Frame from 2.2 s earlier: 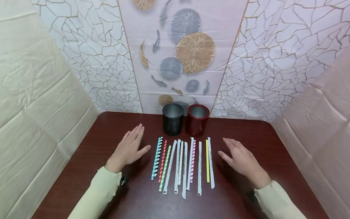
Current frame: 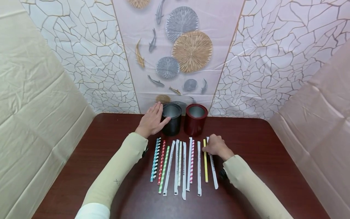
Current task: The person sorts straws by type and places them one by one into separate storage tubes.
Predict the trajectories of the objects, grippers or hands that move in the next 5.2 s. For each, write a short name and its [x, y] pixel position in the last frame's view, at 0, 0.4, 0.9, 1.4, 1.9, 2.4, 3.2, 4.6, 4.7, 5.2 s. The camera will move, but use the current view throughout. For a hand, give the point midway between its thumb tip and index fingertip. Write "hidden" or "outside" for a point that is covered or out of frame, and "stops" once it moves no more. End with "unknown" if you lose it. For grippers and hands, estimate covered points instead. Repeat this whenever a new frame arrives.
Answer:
yellow straw: [206, 161] [206, 160] [205, 156] [207, 147] [205, 126] [200, 100] [189, 89] [175, 115] stops
right hand: [208, 150] [208, 150] [207, 145] [210, 135] [209, 115] [206, 91] [196, 87] [191, 106] [191, 108] [199, 120]

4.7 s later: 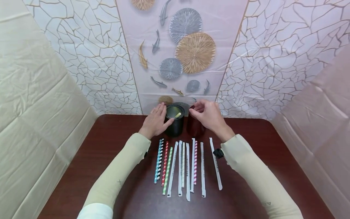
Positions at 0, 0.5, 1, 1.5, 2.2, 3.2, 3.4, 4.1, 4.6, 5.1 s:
pink and white striped straw: [196, 162] [196, 162] [196, 162] [196, 162] [195, 163] [198, 164] [198, 163] [202, 145] [202, 122] [201, 98]
right hand: [195, 109] [202, 121] [204, 136] [202, 146] [199, 152] [199, 153] [200, 152] [205, 134] [208, 113] [208, 94]

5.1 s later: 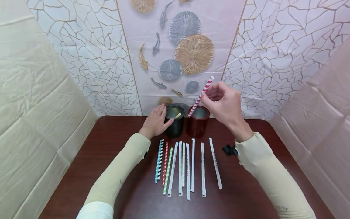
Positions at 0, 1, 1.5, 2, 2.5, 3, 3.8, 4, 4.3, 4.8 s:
pink and white striped straw: [200, 98] [189, 96] [180, 113] stops
right hand: [207, 94] [196, 95] [188, 102] [191, 106] [194, 126] [192, 140] [187, 152] stops

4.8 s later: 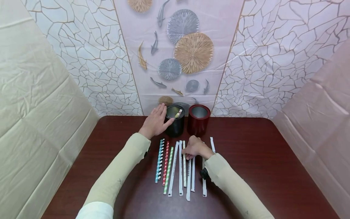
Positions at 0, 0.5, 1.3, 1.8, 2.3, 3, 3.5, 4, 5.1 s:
pale cream patterned straw: [184, 164] [187, 160] [196, 146] [201, 124] [203, 100] [195, 90] [182, 99] [179, 107] [169, 109]
right hand: [187, 153] [189, 148] [200, 135] [206, 115] [210, 95] [201, 88] [189, 94] [186, 97] [182, 121]

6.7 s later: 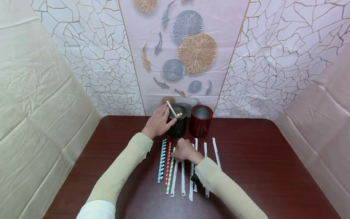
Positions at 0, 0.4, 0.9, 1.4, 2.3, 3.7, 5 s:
green and white striped straw: [171, 170] [171, 171] [173, 169] [181, 161] [197, 139] [190, 97] [175, 115]
right hand: [177, 156] [176, 156] [178, 155] [185, 147] [202, 124] [198, 93] [191, 105]

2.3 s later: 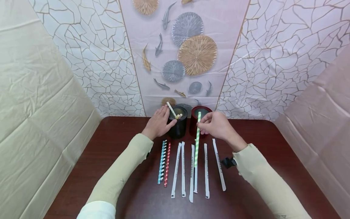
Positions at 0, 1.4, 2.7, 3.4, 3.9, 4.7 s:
green and white striped straw: [197, 139] [190, 98] [175, 116] stops
right hand: [202, 125] [198, 94] [191, 106] [185, 128] [178, 142] [174, 154]

